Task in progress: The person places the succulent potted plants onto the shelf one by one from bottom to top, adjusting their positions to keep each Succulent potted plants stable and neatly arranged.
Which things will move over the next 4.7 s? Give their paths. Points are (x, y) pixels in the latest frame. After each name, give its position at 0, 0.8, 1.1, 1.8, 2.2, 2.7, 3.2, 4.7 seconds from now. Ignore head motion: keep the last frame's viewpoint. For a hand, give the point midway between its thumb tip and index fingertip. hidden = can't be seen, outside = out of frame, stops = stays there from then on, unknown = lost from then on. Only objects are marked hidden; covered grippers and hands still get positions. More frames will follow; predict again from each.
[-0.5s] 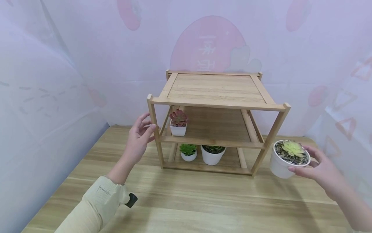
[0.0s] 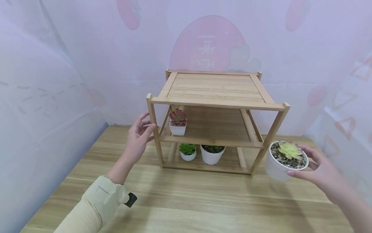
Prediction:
yellow-green succulent in a round white pot: (286, 160) (277, 161) (271, 160) (257, 152) (249, 145) (239, 134) (231, 127) (212, 120)
right hand: (285, 158) (277, 159) (272, 158) (260, 148) (250, 140) (240, 130) (233, 121) (213, 110)

